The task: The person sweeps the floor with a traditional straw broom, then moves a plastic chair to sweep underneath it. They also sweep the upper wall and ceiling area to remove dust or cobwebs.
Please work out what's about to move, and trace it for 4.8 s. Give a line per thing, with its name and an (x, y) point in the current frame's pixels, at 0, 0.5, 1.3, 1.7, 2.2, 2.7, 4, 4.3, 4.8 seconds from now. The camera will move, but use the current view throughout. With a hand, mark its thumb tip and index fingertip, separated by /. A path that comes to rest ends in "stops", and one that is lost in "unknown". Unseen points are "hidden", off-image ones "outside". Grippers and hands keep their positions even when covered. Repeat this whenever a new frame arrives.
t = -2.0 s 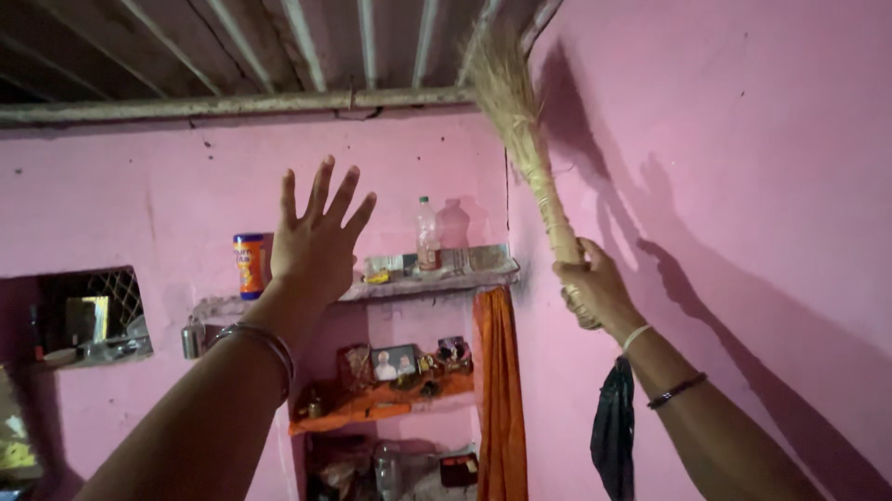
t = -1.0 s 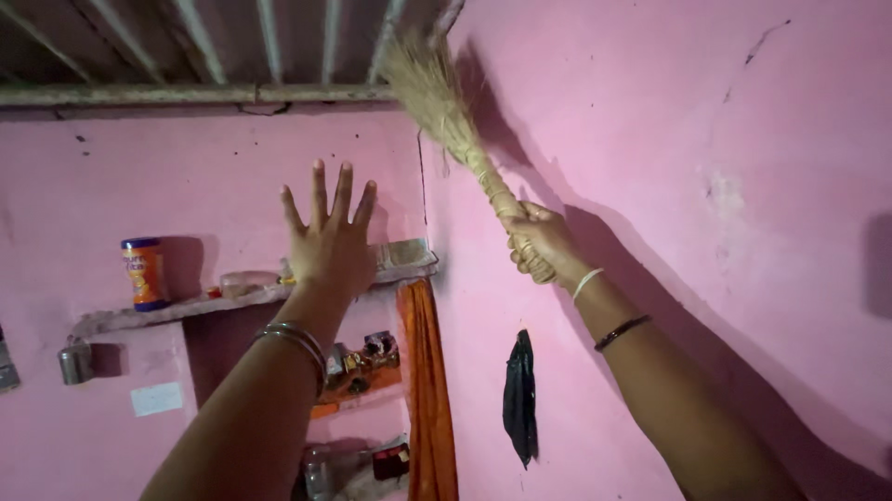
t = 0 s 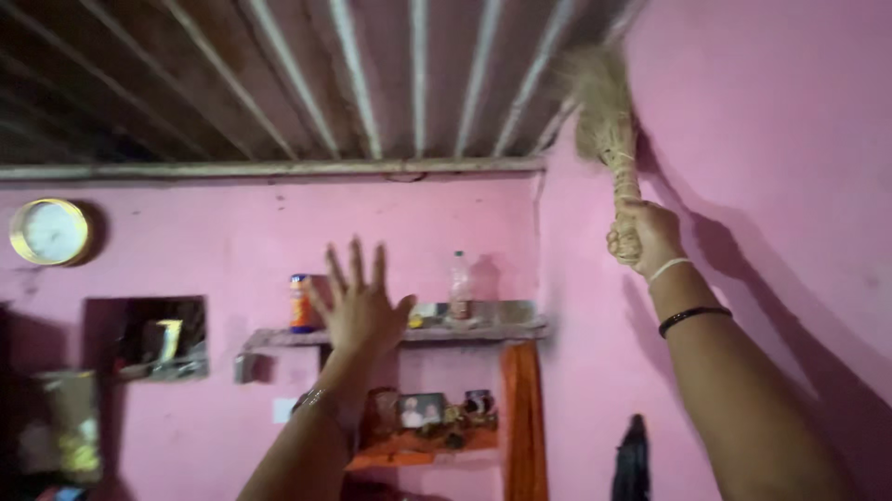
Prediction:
straw hand broom: (616, 150) (540, 146) (246, 121) (110, 161) (27, 215) outside outside outside outside
left hand: (416, 293)/(380, 237) (367, 286)/(335, 224) (198, 253)/(143, 206) (191, 222)/(161, 233) (178, 261)/(105, 252) (163, 192)/(85, 154) outside outside outside
right hand: (607, 200)/(606, 202) (473, 185)/(493, 198) (287, 214)/(288, 184) (200, 233)/(191, 248) (208, 227)/(214, 230) (321, 254)/(326, 248) (296, 284)/(305, 274) (258, 272)/(272, 268) (210, 264)/(223, 262)

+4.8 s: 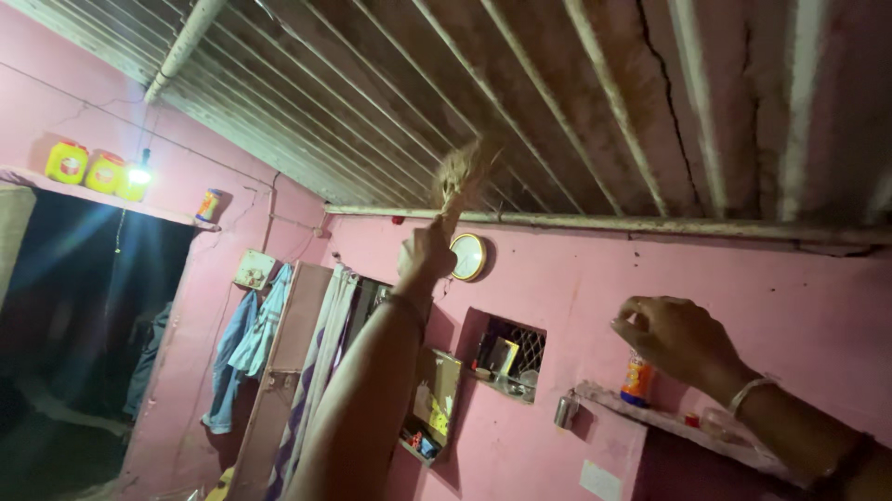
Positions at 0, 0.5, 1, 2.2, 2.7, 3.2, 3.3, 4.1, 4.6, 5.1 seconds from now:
straw hand broom: (456, 192) (435, 185) (364, 199) (153, 26) outside (225, 3) outside outside outside hidden
left hand: (443, 248)/(445, 207) (429, 256)/(413, 214) (391, 276)/(371, 258) (124, 218)/(99, 179) outside outside outside outside outside outside
right hand: (618, 325)/(626, 326) (554, 312)/(561, 312) (405, 274)/(378, 285) (198, 108)/(195, 111) (186, 48)/(181, 50) (201, 47)/(210, 55) (212, 57)/(217, 61) (92, 20)/(102, 15) outside outside

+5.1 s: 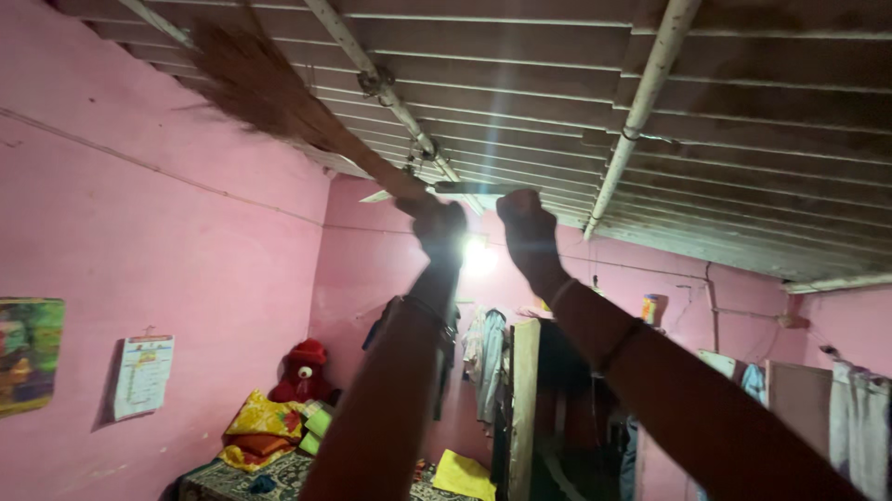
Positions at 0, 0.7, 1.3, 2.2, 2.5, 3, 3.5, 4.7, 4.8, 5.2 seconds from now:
straw hand broom: (328, 132) (565, 81) (488, 72) (562, 86) (545, 124) (602, 255) (621, 427) outside outside outside
left hand: (446, 199)/(396, 201) (538, 154)/(527, 144) (474, 133)/(469, 126) (523, 134)/(514, 130) (528, 191)/(523, 182) (615, 337)/(597, 322) (614, 495)/(599, 469) outside outside outside
right hand: (504, 212)/(508, 208) (753, 240)/(762, 241) (814, 235)/(828, 241) (808, 227)/(825, 229) (779, 243)/(789, 244) (622, 293)/(622, 312) (627, 461)/(640, 481) outside outside outside

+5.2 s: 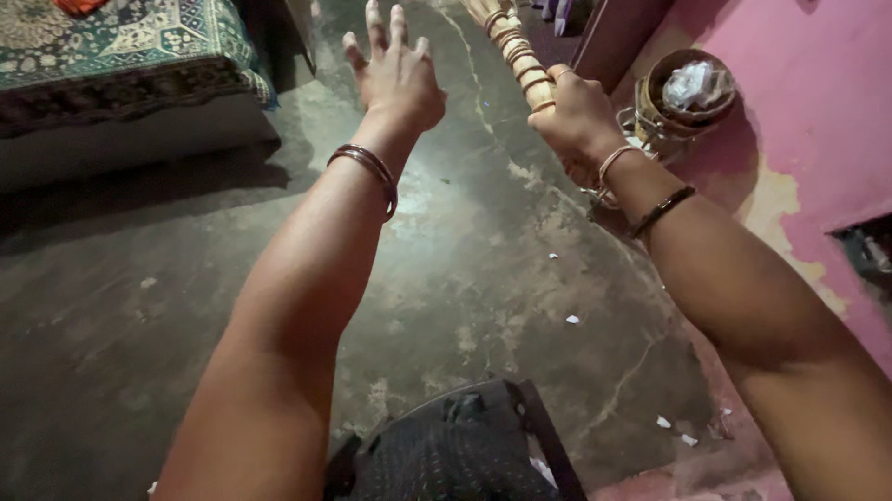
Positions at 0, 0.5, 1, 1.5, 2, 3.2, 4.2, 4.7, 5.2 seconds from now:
straw hand broom: (505, 31) (573, 78) (599, 88) (570, 83) (466, 71) (234, 207) (215, 442) outside (238, 490)
left hand: (439, 98)/(418, 42) (546, 126)/(522, 70) (583, 117)/(576, 67) (535, 109)/(534, 62) (451, 115)/(436, 69) (286, 260)/(229, 251) outside outside outside
right hand: (532, 115)/(546, 78) (596, 163)/(607, 132) (612, 166)/(625, 138) (575, 139)/(588, 116) (482, 114)/(489, 91) (293, 232)/(280, 220) (247, 465)/(232, 470) outside outside

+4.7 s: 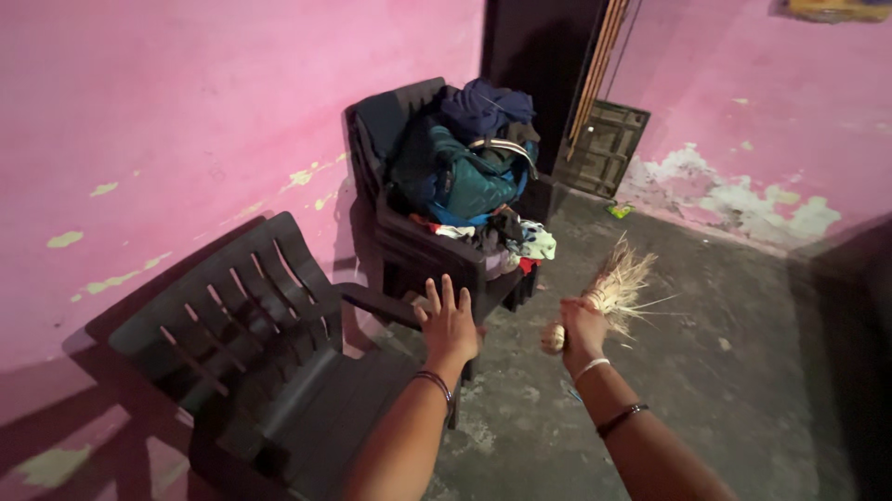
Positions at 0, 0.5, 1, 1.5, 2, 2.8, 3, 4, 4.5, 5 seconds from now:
straw hand broom: (599, 301) (604, 315) (615, 354) (571, 357) (539, 363) (587, 423) (584, 427) (793, 442) (831, 391) (825, 290)
dark plastic armchair: (290, 379) (290, 379) (290, 379) (290, 379) (270, 385) (304, 409) (317, 416) outside (662, 494) (700, 385)
left hand: (473, 334)/(462, 287) (480, 338)/(457, 299) (447, 352)/(423, 320) (314, 310)/(279, 287) (266, 321)/(215, 298) (281, 326)/(239, 298) (312, 322)/(275, 298) (537, 372)/(533, 341) (570, 340)/(573, 323) (635, 312)/(627, 284)
right hand: (568, 306)/(564, 299) (559, 312)/(562, 314) (572, 352)/(575, 353) (538, 353)/(547, 353) (513, 371)/(514, 366) (552, 448)/(553, 441) (553, 453)/(555, 446) outside (805, 470)/(803, 459) (822, 361)/(817, 356)

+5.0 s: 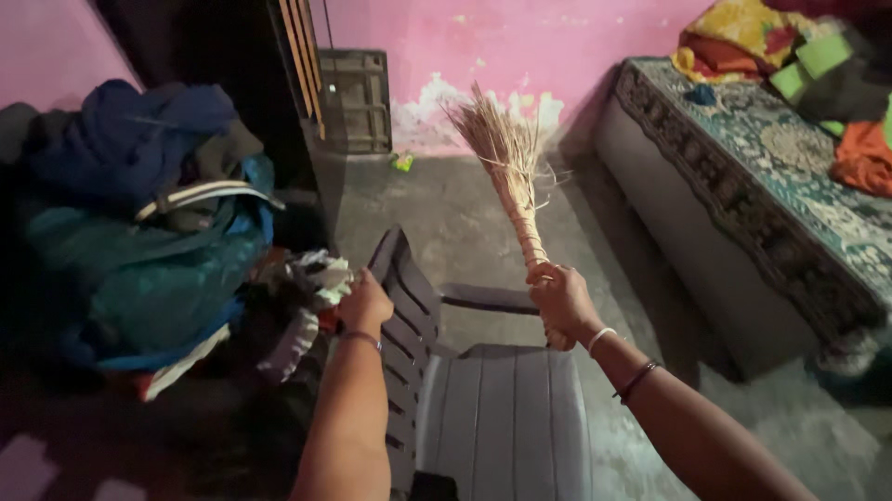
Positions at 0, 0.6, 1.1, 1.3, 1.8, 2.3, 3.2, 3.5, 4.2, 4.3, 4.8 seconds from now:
straw hand broom: (521, 216) (503, 142) (486, 126) (480, 104) (446, 82) (442, 72) (463, 90) (455, 71) (413, 28) (409, 21) outside
dark plastic armchair: (443, 390) (452, 270) (441, 225) (426, 199) (384, 165) (361, 126) stops
left hand: (380, 299)/(363, 267) (389, 226)/(384, 221) (393, 200)/(389, 195) (372, 177)/(365, 174) (308, 151)/(303, 152) (367, 88)/(362, 75) (385, 47)/(379, 35) (383, 40)/(375, 24) (325, 19)/outside (323, 21)/(303, 6) (314, 17)/(292, 3)
right hand: (539, 290)/(535, 286) (513, 194)/(511, 192) (497, 165)/(495, 166) (490, 144)/(489, 142) (457, 115)/(457, 114) (455, 99)/(453, 99) (464, 81)/(462, 81) (459, 58)/(454, 61) (412, 22)/(406, 21) (405, 21)/(402, 18) (372, 10)/(372, 7)

